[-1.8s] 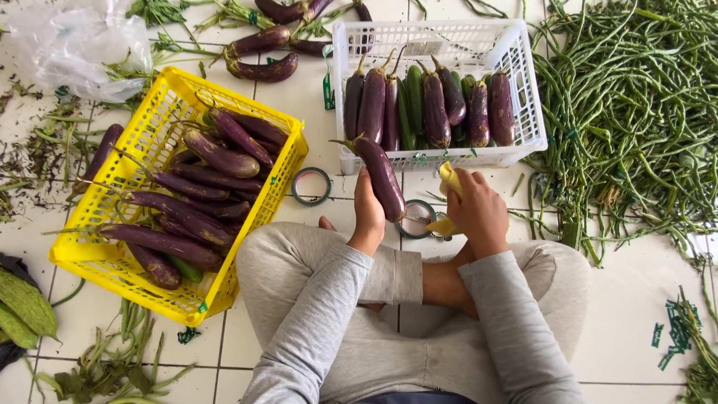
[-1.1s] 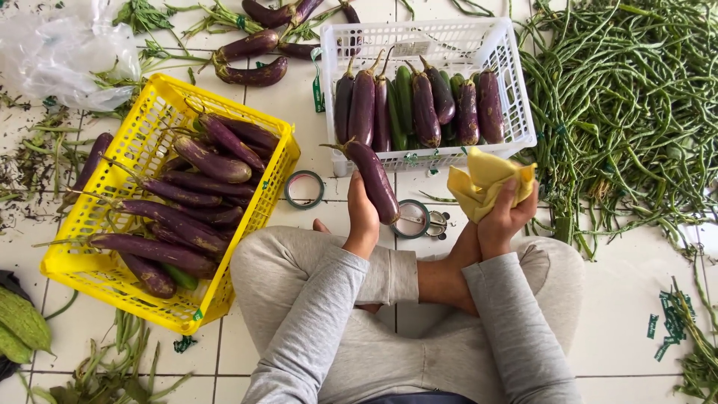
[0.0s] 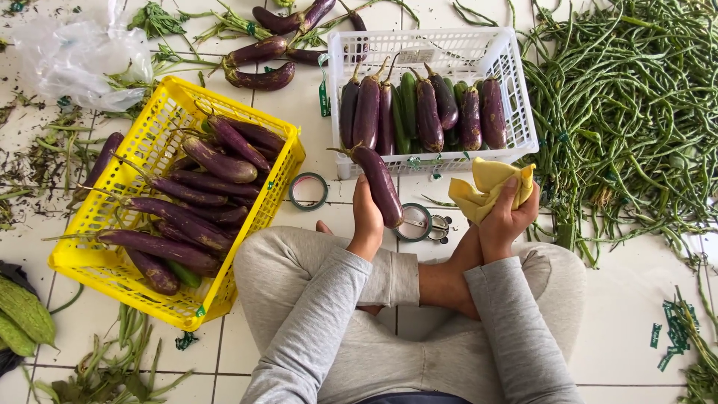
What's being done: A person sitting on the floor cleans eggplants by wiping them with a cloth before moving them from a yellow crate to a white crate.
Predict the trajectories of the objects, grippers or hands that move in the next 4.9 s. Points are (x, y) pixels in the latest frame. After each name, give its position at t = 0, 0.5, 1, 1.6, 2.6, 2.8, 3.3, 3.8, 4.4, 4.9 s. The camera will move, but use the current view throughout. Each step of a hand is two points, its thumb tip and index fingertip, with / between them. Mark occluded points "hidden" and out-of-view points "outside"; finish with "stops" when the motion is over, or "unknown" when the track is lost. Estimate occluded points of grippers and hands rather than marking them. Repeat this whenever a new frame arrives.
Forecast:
purple eggplant with curved stem: (379, 184) (379, 184) (414, 201) (420, 192) (371, 170) (390, 181) (400, 182) (424, 193) (385, 171) (386, 174)
yellow cloth: (489, 189) (482, 186) (431, 178) (446, 186) (382, 204) (418, 195) (420, 191) (447, 182) (404, 200) (404, 202)
left hand: (361, 171)/(377, 182) (362, 173)/(378, 183) (402, 185)/(422, 194) (409, 187)/(420, 194) (358, 177)/(373, 181) (372, 169)/(394, 177) (388, 179)/(399, 178) (414, 190)/(422, 194) (371, 172)/(383, 173) (373, 174)/(381, 173)
right hand: (514, 176)/(509, 178) (505, 181)/(504, 175) (429, 193)/(445, 170) (440, 211)/(442, 192) (385, 233)/(394, 191) (420, 215)/(422, 191) (394, 234)/(411, 198) (438, 205)/(444, 186) (398, 221)/(406, 191) (394, 222)/(401, 194)

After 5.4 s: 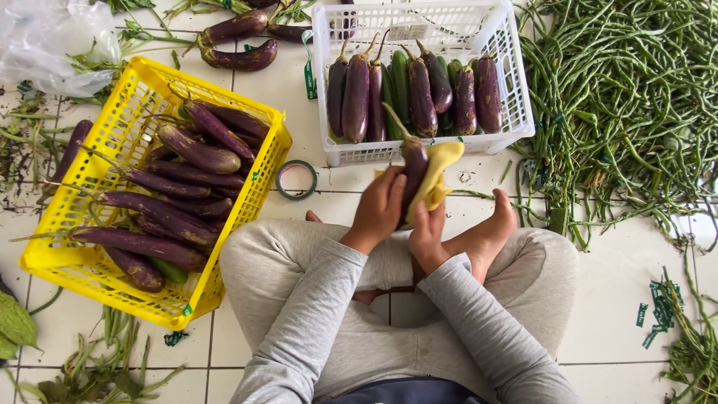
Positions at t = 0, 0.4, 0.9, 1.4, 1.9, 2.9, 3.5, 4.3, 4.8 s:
purple eggplant with curved stem: (414, 174) (400, 171) (398, 180) (394, 179) (395, 179) (407, 178) (391, 166) (411, 181) (385, 166)
yellow cloth: (436, 177) (420, 197) (446, 181) (436, 178) (434, 178) (407, 228) (427, 193) (434, 179) (407, 176)
left hand: (399, 175)/(410, 178) (417, 183)/(405, 170) (423, 216)/(416, 187) (421, 207)/(413, 190) (426, 205)/(413, 173) (428, 187)/(412, 178) (406, 173)/(401, 165) (410, 177)/(411, 187) (358, 159)/(389, 176)
right hand: (417, 199)/(434, 174) (450, 179)/(423, 168) (445, 197)/(449, 178) (435, 195)/(436, 184) (435, 186)/(431, 179) (423, 177)/(405, 184) (453, 175)/(446, 172) (454, 182)/(453, 160) (385, 214)/(393, 180)

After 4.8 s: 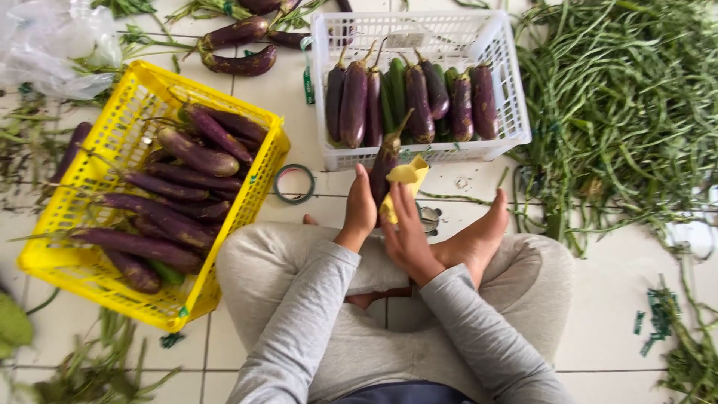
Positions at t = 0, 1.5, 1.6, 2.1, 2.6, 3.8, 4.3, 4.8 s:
purple eggplant with curved stem: (384, 171) (424, 207) (410, 203) (392, 178) (422, 213) (351, 400) outside (398, 361)
yellow cloth: (406, 181) (450, 191) (436, 194) (421, 210) (460, 240) (450, 373) (398, 359) (401, 335)
left hand: (358, 164)/(388, 180) (418, 196)/(423, 205) (409, 190)/(414, 195) (384, 178)/(393, 172) (416, 209)/(424, 188) outside/(339, 369) outside/(369, 402) (407, 376)/(393, 329)
right hand: (384, 217)/(392, 184) (456, 192)/(478, 170) (424, 205)/(426, 190) (431, 207)/(443, 176) (471, 256)/(488, 236) (468, 326)/(451, 330) (392, 373)/(390, 355) (398, 362)/(396, 312)

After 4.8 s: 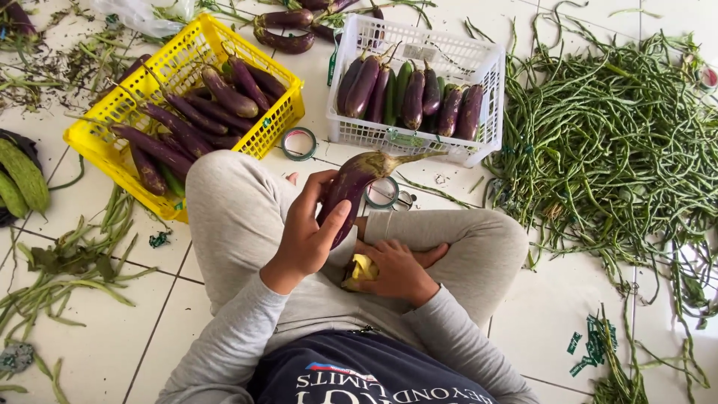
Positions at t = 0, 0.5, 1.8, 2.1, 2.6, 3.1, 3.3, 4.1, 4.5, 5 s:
purple eggplant with curved stem: (346, 195) (373, 154) (359, 112) (352, 108) (351, 103) (361, 111) (337, 97) (363, 119) (331, 103) (357, 114)
yellow cloth: (361, 270) (465, 165) (406, 113) (392, 137) (385, 123) (396, 111) (361, 142) (386, 114) (357, 145) (375, 138)
left hand: (349, 202)/(349, 177) (375, 155)/(376, 142) (356, 100)/(364, 100) (351, 106)/(354, 96) (350, 100)/(353, 95) (364, 106)/(365, 101) (334, 94)/(338, 93) (360, 111)/(365, 109) (339, 99)/(348, 99) (349, 109)/(358, 105)
right hand: (352, 287)/(363, 256) (520, 183)/(503, 173) (391, 131)/(398, 123) (360, 160)/(370, 149) (358, 148)/(365, 135) (374, 132)/(395, 113) (334, 167)/(356, 140) (367, 128)/(400, 99) (348, 157)/(374, 126) (347, 161)/(378, 132)

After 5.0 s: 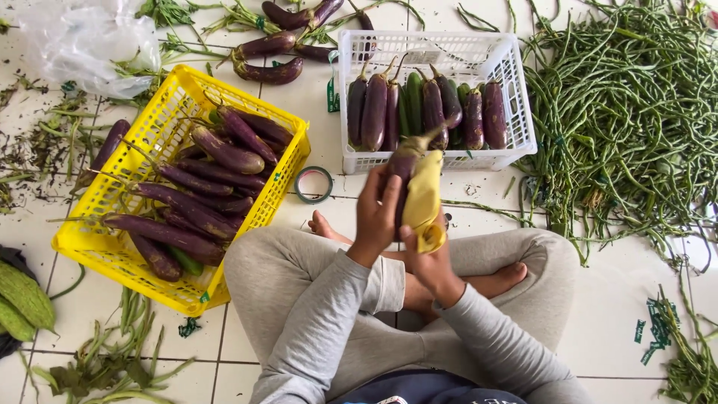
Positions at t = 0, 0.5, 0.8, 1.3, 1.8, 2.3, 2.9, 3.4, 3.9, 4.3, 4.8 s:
purple eggplant with curved stem: (402, 180) (409, 192) (365, 177) (416, 192) (419, 207) (421, 215) (421, 219) (372, 172) (381, 167) (415, 198) (418, 185)
yellow cloth: (425, 199) (433, 198) (412, 223) (474, 188) (450, 193) (442, 201) (441, 200) (435, 196) (401, 202) (441, 179) (440, 176)
left hand: (395, 178)/(399, 165) (407, 191)/(410, 177) (349, 179)/(351, 160) (429, 198)/(431, 183) (436, 225)/(434, 190) (424, 220)/(438, 200) (409, 232)/(440, 195) (389, 173)/(387, 169) (369, 174)/(381, 164) (417, 201)/(415, 184) (425, 203)/(411, 166)
right hand: (400, 233)/(424, 188) (418, 222)/(441, 180) (420, 242)/(414, 203) (472, 200)/(486, 190) (462, 191)/(449, 187) (451, 192)/(434, 190) (446, 191)/(433, 192) (450, 191)/(449, 180) (380, 233)/(396, 192) (422, 197)/(434, 175) (423, 192)/(423, 178)

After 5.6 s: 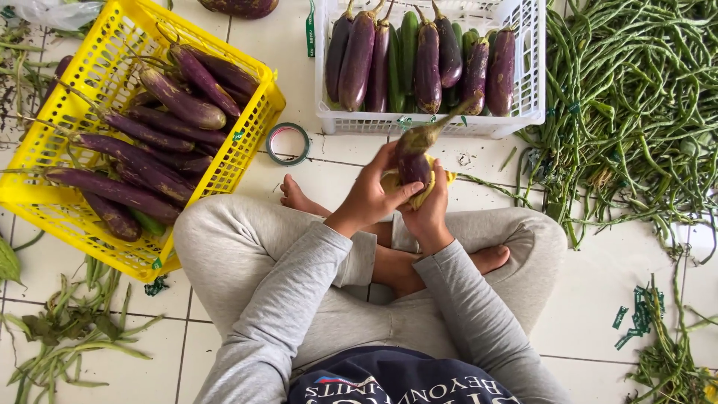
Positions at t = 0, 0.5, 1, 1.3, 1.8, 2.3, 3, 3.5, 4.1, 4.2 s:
purple eggplant with curved stem: (414, 160) (403, 139) (334, 119) (329, 111) (403, 43) (391, 55) stops
yellow cloth: (427, 186) (426, 147) (371, 171) (363, 182) (363, 203) (353, 191) (358, 194) (362, 192) stops
long slender purple eggplant: (114, 191) (114, 191) (114, 191) (114, 191) (114, 191) (114, 191) (68, 187) (89, 178) (89, 178) (82, 182)
left hand: (423, 189)/(412, 142) (411, 165)/(403, 130) (325, 126)/(324, 100) (345, 122)/(313, 89) (413, 68)/(398, 18) (375, 111)/(370, 87) (157, 150)/(88, 165) (142, 154)/(115, 171) (131, 156)/(93, 181) (125, 156)/(81, 181)
right hand: (446, 152)/(413, 157) (398, 178)/(423, 140) (352, 203)/(353, 174) (354, 204)/(355, 181) (356, 217)/(354, 198) (348, 215)/(348, 196) (354, 211)/(355, 192) (359, 207)/(357, 190) stops

